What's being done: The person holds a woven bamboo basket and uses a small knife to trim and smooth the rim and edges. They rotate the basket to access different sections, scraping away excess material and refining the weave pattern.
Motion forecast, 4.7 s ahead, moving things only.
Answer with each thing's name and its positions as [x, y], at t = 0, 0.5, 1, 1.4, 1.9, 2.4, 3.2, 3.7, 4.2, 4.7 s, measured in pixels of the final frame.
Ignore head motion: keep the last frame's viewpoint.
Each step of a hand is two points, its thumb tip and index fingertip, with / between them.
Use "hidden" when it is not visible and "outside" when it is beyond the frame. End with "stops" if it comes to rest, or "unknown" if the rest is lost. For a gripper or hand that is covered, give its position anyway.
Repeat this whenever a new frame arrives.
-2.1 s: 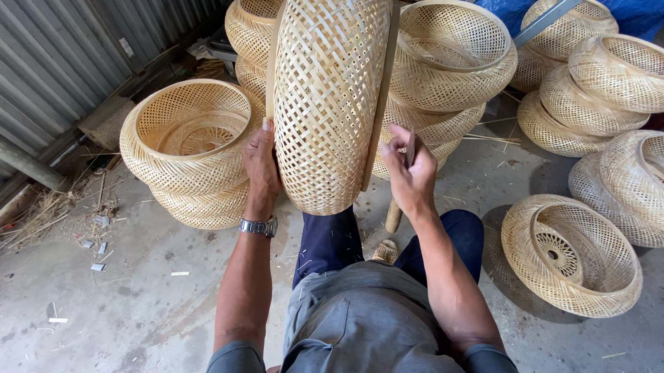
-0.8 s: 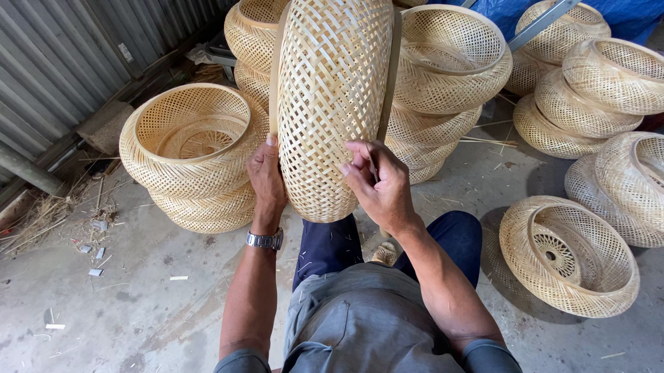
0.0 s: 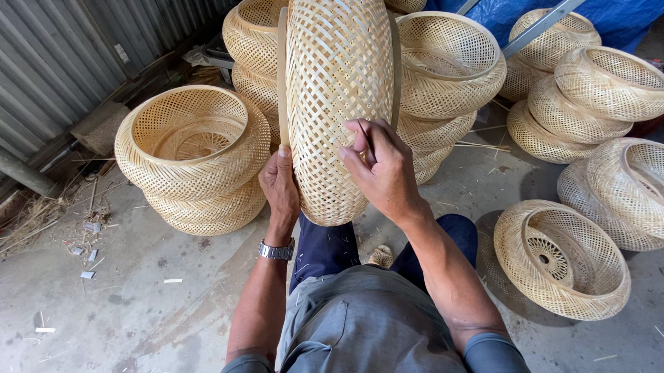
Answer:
woven bamboo basket: [338, 106] [339, 108] [339, 104] [341, 109] [344, 107] [352, 108] stops
knife with wooden handle: [373, 161] [404, 175] [398, 197] [403, 183] [426, 166] [465, 137] [478, 136] [473, 136] [471, 146] [405, 149]
left hand: [282, 151]/[302, 155] [280, 148]/[299, 148] [278, 121]/[297, 131] [281, 118]/[301, 129] [285, 139]/[304, 146] [292, 151]/[311, 159] [289, 153]/[308, 156] [288, 153]/[307, 159] [289, 154]/[308, 157] [296, 156]/[314, 163]
right hand: [341, 147]/[349, 124] [373, 145]/[381, 120] [382, 158]/[383, 140] [390, 142]/[390, 124] [407, 142]/[414, 118] [367, 144]/[343, 86] [359, 147]/[329, 99] [358, 149]/[331, 99] [354, 145]/[331, 117] [365, 143]/[343, 104]

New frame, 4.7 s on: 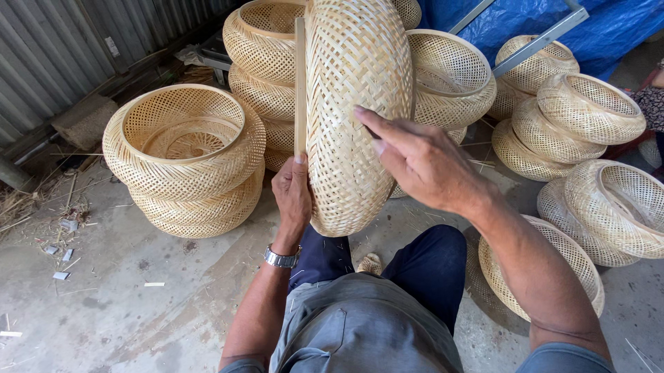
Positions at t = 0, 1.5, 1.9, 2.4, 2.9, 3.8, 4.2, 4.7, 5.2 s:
woven bamboo basket: [355, 114] [319, 102] [329, 106] [341, 105] [327, 108] stops
knife with wooden handle: [415, 155] [403, 162] [420, 163] [460, 171] [408, 239] [421, 191] [411, 196] [416, 191] [394, 213]
left hand: [300, 156]/[316, 165] [318, 160]/[330, 176] [314, 161]/[328, 171] [300, 155]/[317, 164] [272, 151]/[292, 155] [269, 156]/[284, 146] [271, 154]/[290, 152] [270, 156]/[288, 152] [272, 130]/[289, 128]
right hand: [375, 147]/[358, 108] [362, 148]/[359, 107] [377, 151]/[360, 120] [448, 104]/[459, 69] [400, 181]/[391, 210] [401, 129]/[395, 92] [388, 134]/[385, 98] [409, 127]/[406, 105] [385, 172]/[375, 164]

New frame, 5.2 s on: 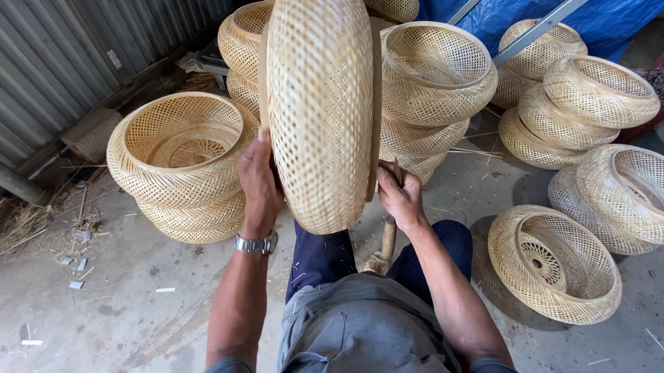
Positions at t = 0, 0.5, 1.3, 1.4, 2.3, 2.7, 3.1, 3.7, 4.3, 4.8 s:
woven bamboo basket: [321, 110] [328, 110] [324, 112] [325, 111] [321, 105] [317, 106] [317, 105] [300, 108] [304, 110] [313, 111]
knife with wooden handle: [392, 212] [393, 186] [417, 209] [411, 228] [391, 219] [389, 218] [402, 228] [414, 236] [404, 216] [391, 187]
left hand: [263, 137]/[280, 134] [267, 136]/[284, 155] [268, 133]/[286, 143] [278, 138]/[294, 133] [298, 148]/[306, 151] [297, 150]/[305, 153] [295, 146]/[305, 150] [247, 128]/[265, 123] [246, 123]/[266, 119] [256, 129]/[274, 127]
right hand: [380, 171]/[370, 164] [383, 143]/[378, 130] [422, 153]/[407, 136] [429, 171]/[402, 166] [355, 187]/[372, 133] [349, 177]/[364, 123] [350, 177]/[352, 139] [411, 185]/[402, 182] [380, 176]/[374, 145] [325, 174]/[315, 119]

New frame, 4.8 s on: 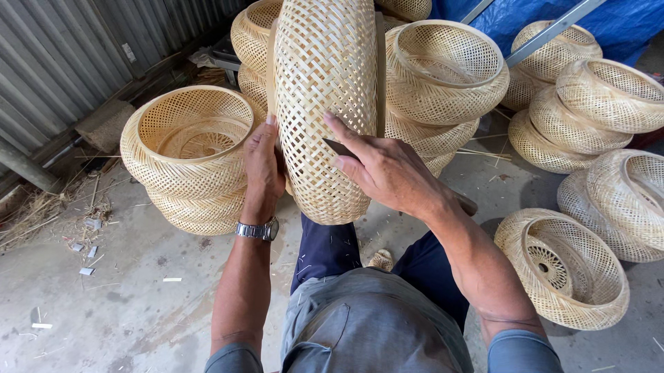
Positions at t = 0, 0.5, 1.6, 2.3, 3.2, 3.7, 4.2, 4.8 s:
woven bamboo basket: [327, 104] [327, 103] [337, 98] [349, 104] [338, 111] [345, 109] stops
knife with wooden handle: [403, 178] [410, 186] [399, 188] [393, 196] [391, 203] [398, 195] [407, 173] [401, 198]
left hand: [270, 120]/[288, 118] [269, 121]/[288, 120] [282, 136]/[299, 137] [316, 146]/[300, 105] [301, 168]/[291, 130] [266, 146]/[285, 173] [277, 133]/[298, 146] [278, 108]/[300, 117]
right hand: [337, 164]/[330, 108] [338, 157]/[329, 123] [384, 153]/[383, 142] [379, 163]/[377, 151] [371, 180]/[371, 166] [384, 161]/[383, 147] [396, 136]/[393, 122] [388, 169]/[386, 158]

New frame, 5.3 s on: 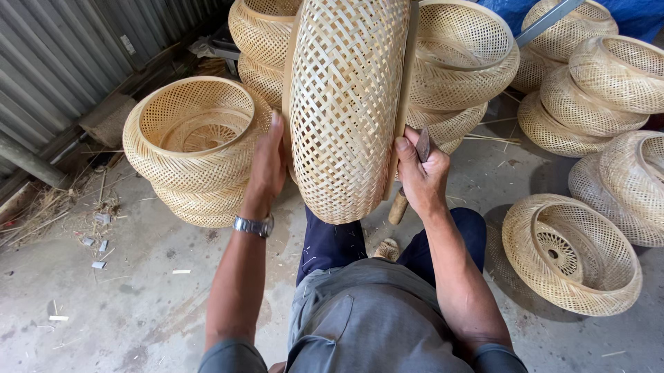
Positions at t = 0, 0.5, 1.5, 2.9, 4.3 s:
woven bamboo basket: [349, 104] [337, 106] [325, 97] [271, 117] [281, 111]
knife with wooden handle: [410, 178] [403, 190] [400, 203] [370, 221] [408, 224]
left hand: [275, 122]/[298, 142] [272, 147]/[292, 142] [252, 82]/[276, 87] [175, 160]/[188, 144] [191, 137]/[208, 130]
right hand: [400, 140]/[395, 126] [395, 151]/[388, 134] [385, 168]/[378, 154] [356, 184]/[339, 171] [400, 188]/[404, 189]

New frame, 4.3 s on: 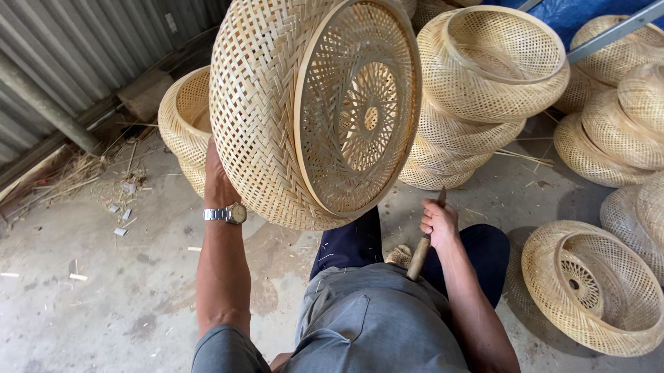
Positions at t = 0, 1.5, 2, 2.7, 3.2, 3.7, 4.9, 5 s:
woven bamboo basket: [316, 106] [343, 99] [364, 105] [353, 101] [350, 104] [352, 105] [362, 112] [362, 114]
knife with wooden handle: [427, 234] [422, 182] [442, 189] [461, 185] [460, 178] [461, 175] [525, 149] [532, 159]
left hand: [227, 122]/[244, 116] [277, 100]/[298, 96] [291, 69]/[313, 70] [290, 69]/[305, 70] [285, 74]/[301, 75] [285, 75]/[305, 76] [292, 74]/[309, 79] [292, 73]/[309, 76]
right hand: [424, 197]/[428, 199] [410, 151]/[408, 149] [434, 146]/[426, 143] [396, 171]/[402, 117] [392, 163]/[397, 105] [389, 160]/[388, 105] [412, 151]/[369, 141] [408, 154]/[369, 138]

